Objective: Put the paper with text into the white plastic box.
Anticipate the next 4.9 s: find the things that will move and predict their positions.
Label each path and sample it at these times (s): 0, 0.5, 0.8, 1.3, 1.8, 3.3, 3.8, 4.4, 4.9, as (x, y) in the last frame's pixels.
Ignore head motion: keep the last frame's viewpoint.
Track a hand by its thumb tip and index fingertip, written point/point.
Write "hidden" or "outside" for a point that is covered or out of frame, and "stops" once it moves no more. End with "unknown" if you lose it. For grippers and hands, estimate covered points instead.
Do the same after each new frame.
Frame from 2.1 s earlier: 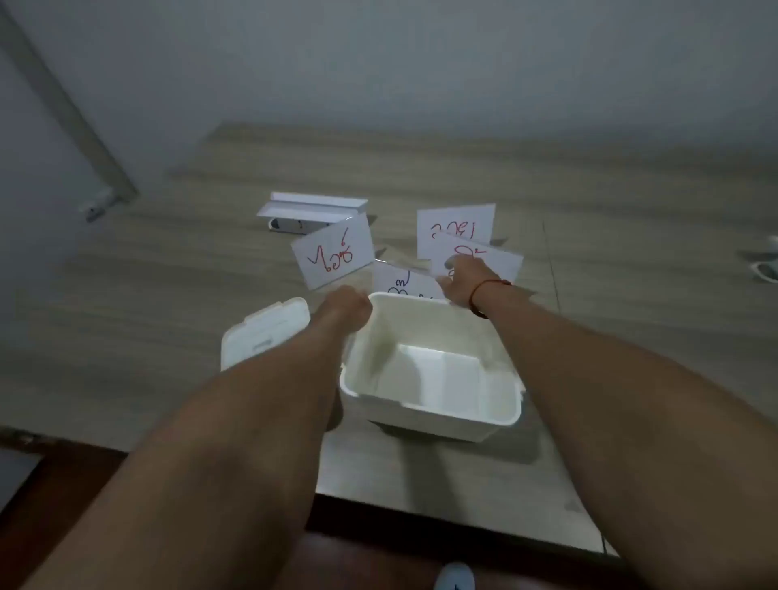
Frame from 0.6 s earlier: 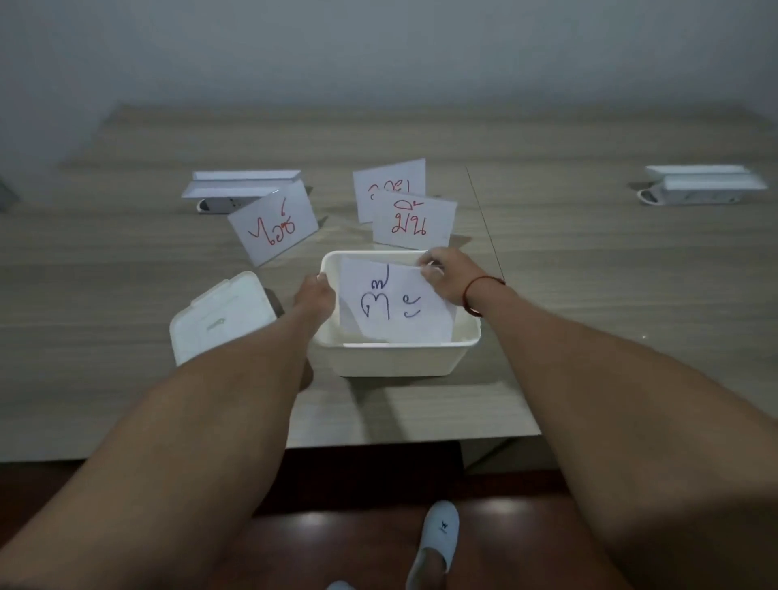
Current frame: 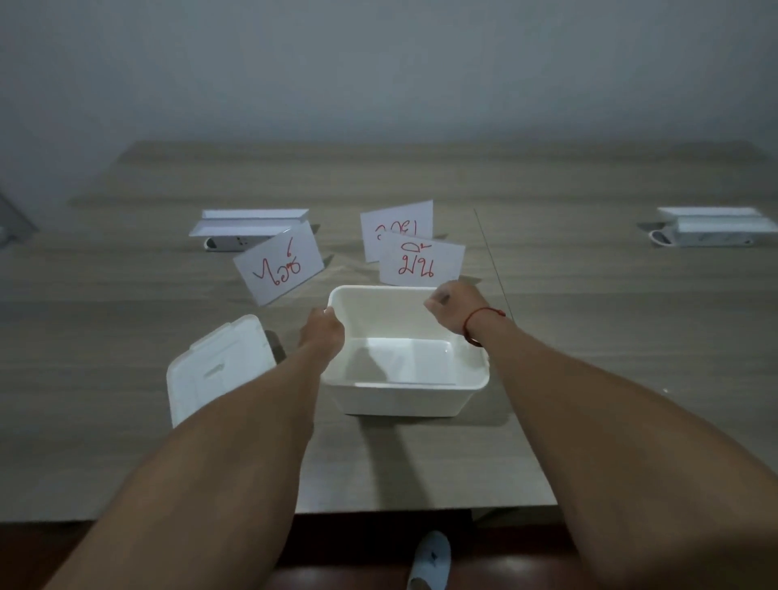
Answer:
white plastic box: (405, 353) (405, 312) (404, 311) (403, 314) (400, 325) (397, 271) (399, 270) (398, 275) (394, 274)
paper card with red text มิ้น: (421, 263) (410, 251) (403, 259) (410, 226) (401, 316) hidden hidden hidden hidden
paper card with red text จอย: (396, 226) (396, 226) (396, 226) (396, 226) (396, 226) (387, 223) (391, 212) (399, 221) (389, 289)
left hand: (326, 310)/(325, 319) (331, 261)/(318, 282) (329, 259)/(314, 285) (321, 282)/(321, 296) (327, 293)/(320, 298) (340, 228)/(330, 257) (338, 230)/(330, 254) (335, 265)/(326, 268) (315, 247)/(311, 265)
right hand: (429, 303)/(431, 314) (426, 246)/(430, 239) (434, 246)/(428, 247) (437, 202)/(427, 199) (423, 290)/(412, 293) (407, 213)/(401, 208) (406, 198)/(394, 196) (409, 190)/(400, 186) (382, 266)/(382, 267)

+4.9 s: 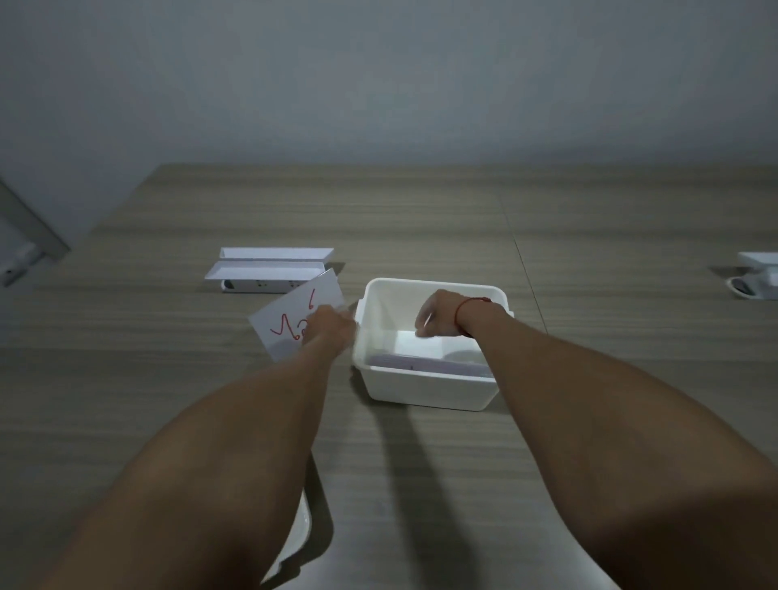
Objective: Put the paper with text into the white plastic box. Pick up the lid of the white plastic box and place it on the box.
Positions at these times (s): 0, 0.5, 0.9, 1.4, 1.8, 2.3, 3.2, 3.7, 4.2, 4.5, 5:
white plastic box: (432, 347) (426, 343) (427, 343) (435, 349) (428, 345) (424, 349) (427, 371) stops
white plastic lid with handle: (293, 535) (293, 535) (293, 535) hidden hidden hidden (255, 478) (111, 252) (263, 290) (373, 299) (441, 306)
paper card with red text ไอซ์: (297, 316) (306, 311) (317, 286) (420, 279) (444, 352) (407, 370) (407, 370) (407, 370) (407, 370) (407, 370) hidden
left hand: (340, 309)/(336, 326) (306, 298)/(291, 297) (310, 279)/(309, 273) (414, 248)/(410, 261) (434, 330)/(429, 334) (354, 295)/(345, 317) (210, 468)/(199, 490) (74, 292)/(88, 292) (196, 319)/(242, 302) (269, 272)/(265, 265) (362, 274)/(348, 286)
right hand: (418, 336)/(418, 337) (413, 279)/(406, 287) (431, 288)/(430, 281) (509, 344)/(511, 328) (513, 344)/(513, 329) (433, 294)/(439, 289) (277, 408)/(292, 408) (214, 187)/(200, 211) (327, 240)/(357, 244) (427, 248)/(454, 267) (515, 282)/(522, 289)

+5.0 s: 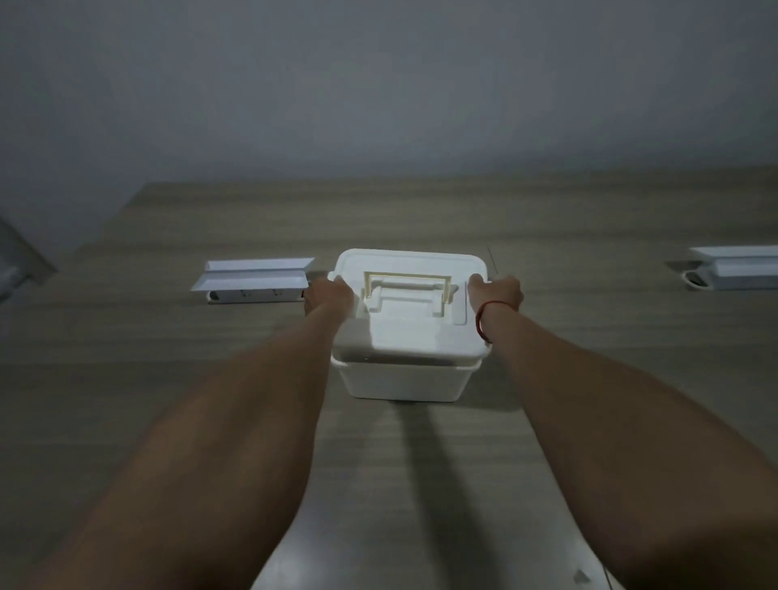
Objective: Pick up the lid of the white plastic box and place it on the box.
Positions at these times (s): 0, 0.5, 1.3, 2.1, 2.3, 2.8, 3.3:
white plastic lid with handle: (410, 304) (405, 323) (401, 325) (400, 320) (399, 313) stops
left hand: (336, 278)/(324, 290) (342, 303)/(332, 314) (336, 307)/(318, 318) (335, 302)/(330, 310) (335, 296)/(331, 307) (355, 273)/(325, 295) (362, 301)/(324, 296)
right hand: (476, 279)/(484, 286) (464, 298)/(468, 303) (459, 293)/(465, 302) (457, 298)/(474, 318) (459, 291)/(472, 307) (442, 277)/(465, 300) (434, 297)/(464, 300)

